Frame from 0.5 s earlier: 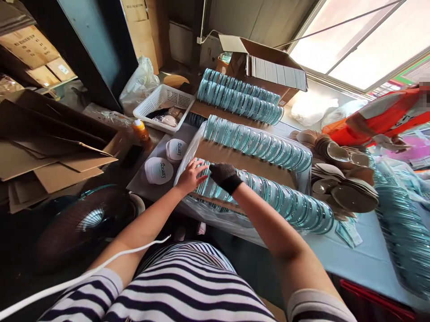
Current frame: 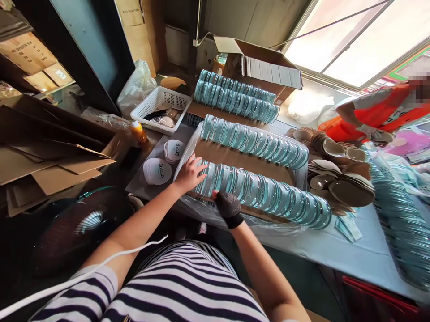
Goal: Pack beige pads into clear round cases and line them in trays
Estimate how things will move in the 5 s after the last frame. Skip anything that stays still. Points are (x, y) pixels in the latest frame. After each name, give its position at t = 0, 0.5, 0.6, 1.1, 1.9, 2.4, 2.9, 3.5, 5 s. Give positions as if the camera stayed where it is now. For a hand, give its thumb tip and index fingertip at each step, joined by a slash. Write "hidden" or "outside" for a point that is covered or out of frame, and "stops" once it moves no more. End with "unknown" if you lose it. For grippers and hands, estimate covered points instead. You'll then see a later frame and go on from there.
left hand: (206, 173)/(208, 166) (219, 181)/(221, 169) (219, 181)/(222, 169) (226, 183)/(230, 171) (232, 187)/(237, 173) (246, 192)/(252, 178) (245, 192)/(251, 178) stops
right hand: (216, 190)/(216, 191) (224, 169)/(224, 169) (224, 179)/(223, 178) (239, 181)/(239, 179) (228, 205)/(225, 206) (252, 174)/(252, 174) (252, 178)/(251, 173) (252, 178)/(249, 172) (252, 189)/(250, 189)

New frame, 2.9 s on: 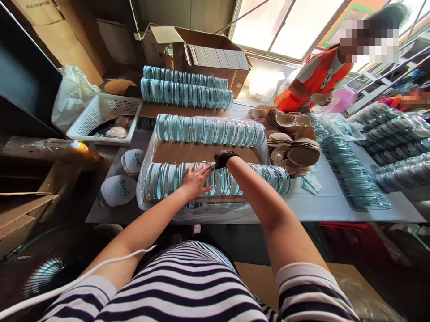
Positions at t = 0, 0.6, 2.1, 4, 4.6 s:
left hand: (211, 185)/(214, 169) (211, 185)/(214, 170) (210, 184)/(212, 170) (226, 188)/(230, 172) (229, 188)/(230, 172)
right hand: (216, 169)/(216, 163) (216, 169)/(214, 163) (216, 180)/(216, 180) unknown

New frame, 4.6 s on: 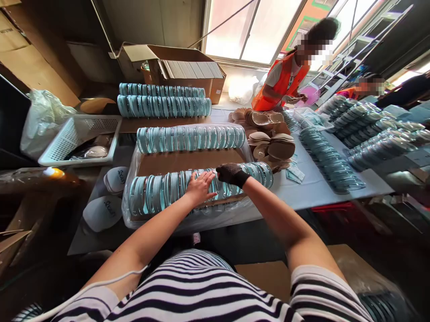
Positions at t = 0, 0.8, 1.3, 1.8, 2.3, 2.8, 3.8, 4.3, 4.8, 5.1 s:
left hand: (216, 191)/(215, 175) (218, 189)/(217, 173) (229, 190)/(226, 174) (228, 190)/(225, 174) (228, 191)/(227, 174) (230, 191)/(228, 170) (240, 190)/(239, 173) (251, 188)/(250, 170) (251, 188)/(249, 171) (255, 187)/(256, 170)
right hand: (218, 176)/(218, 176) (226, 196)/(225, 195) (227, 172)/(227, 168) (228, 173)/(225, 169) (235, 188)/(233, 187) (240, 196)/(235, 194) (242, 202)/(238, 202) (250, 166)/(247, 165) (256, 194)/(254, 197) (264, 182)/(261, 181)

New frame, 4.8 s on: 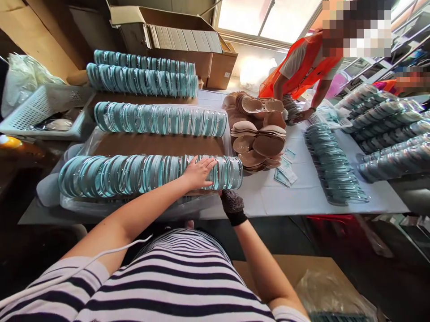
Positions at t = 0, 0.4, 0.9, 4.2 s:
stack of white oval printed cards: (49, 190) (49, 190) (49, 190) (210, 164)
left hand: (214, 182)/(217, 162) (218, 181)/(223, 162) (226, 184)/(232, 165) unknown
right hand: (222, 190)/(222, 192) (233, 177)/(231, 176) (234, 165)/(235, 166) (229, 175)/(228, 172)

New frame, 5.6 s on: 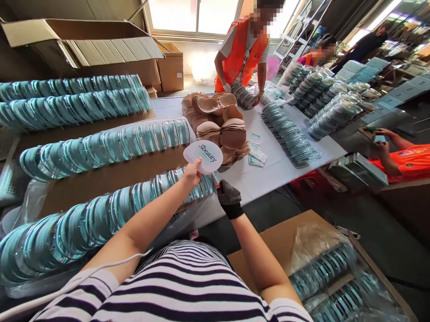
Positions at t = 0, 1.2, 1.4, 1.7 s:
stack of white oval printed cards: (203, 156) (192, 157) (187, 155) (188, 157)
single white oval printed card: (216, 182) (221, 167) (214, 201) (209, 199)
left hand: (200, 159)/(199, 154) (191, 161)/(191, 157) (186, 157)/(185, 152) (185, 158)/(184, 154)
right hand: (220, 185)/(219, 188) (225, 181)/(224, 180) (221, 204)/(221, 206) (214, 200)/(215, 199)

